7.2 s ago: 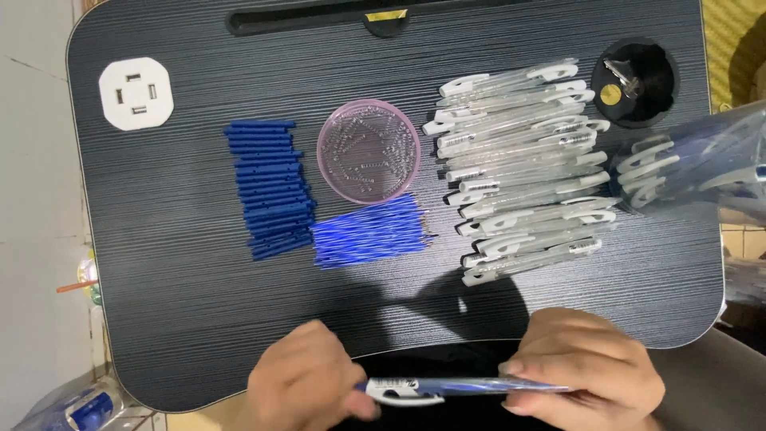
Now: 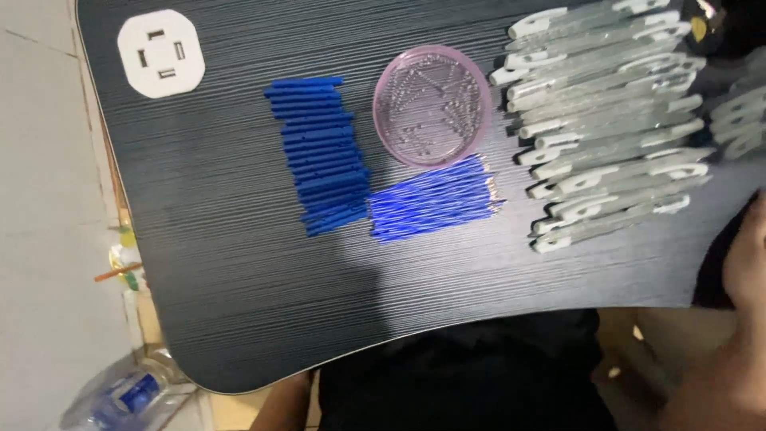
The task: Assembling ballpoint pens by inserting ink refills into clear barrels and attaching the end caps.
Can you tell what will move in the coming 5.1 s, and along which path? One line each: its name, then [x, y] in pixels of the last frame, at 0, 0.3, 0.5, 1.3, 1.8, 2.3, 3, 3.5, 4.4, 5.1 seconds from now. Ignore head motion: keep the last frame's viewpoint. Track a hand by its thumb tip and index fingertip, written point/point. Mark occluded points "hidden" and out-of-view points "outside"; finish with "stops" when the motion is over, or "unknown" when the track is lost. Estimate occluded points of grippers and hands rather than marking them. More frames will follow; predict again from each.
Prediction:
clear pen barrel with white clip: [604, 226] [604, 226] [603, 218] [669, 264] [613, 249] [603, 264] [688, 273] [671, 271] [605, 281] [622, 279]
blue ink refill: hidden hidden hidden hidden hidden hidden [459, 233] [480, 251] [596, 336] hidden

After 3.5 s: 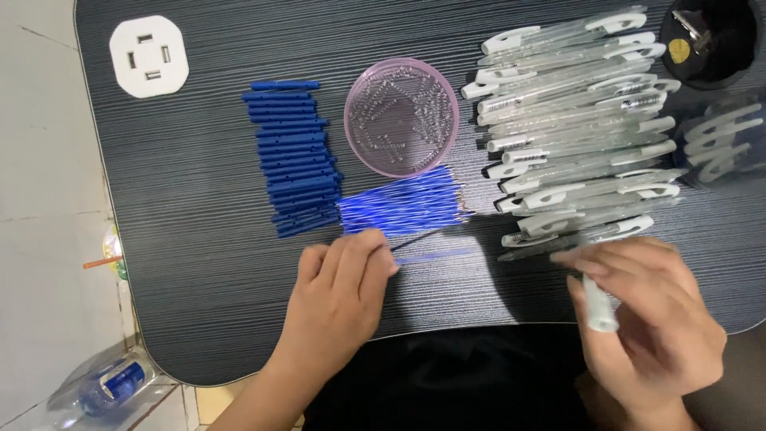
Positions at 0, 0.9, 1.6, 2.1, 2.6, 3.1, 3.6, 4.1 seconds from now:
clear pen barrel with white clip: [595, 296] [530, 299] [547, 299] [517, 280] [496, 326] [495, 324] [490, 325] [504, 334]
blue ink refill: [421, 257] [513, 353] hidden hidden hidden hidden hidden hidden
dark blue end cap: hidden hidden [309, 235] [401, 292] hidden hidden hidden [432, 342]
left hand: [390, 256]/[385, 260] [397, 319]/[346, 272] [293, 244]/[281, 239] [372, 299]/[368, 290] [444, 356]/[431, 336] [440, 327]/[422, 320] [429, 299]/[405, 353] [452, 350]/[422, 340]
right hand: [571, 279]/[590, 275] [530, 308]/[532, 292] [540, 301]/[542, 289] [491, 295]/[489, 259] [468, 344]/[455, 310] [480, 331]/[471, 314] [475, 320]/[471, 324] [472, 346]/[467, 321]

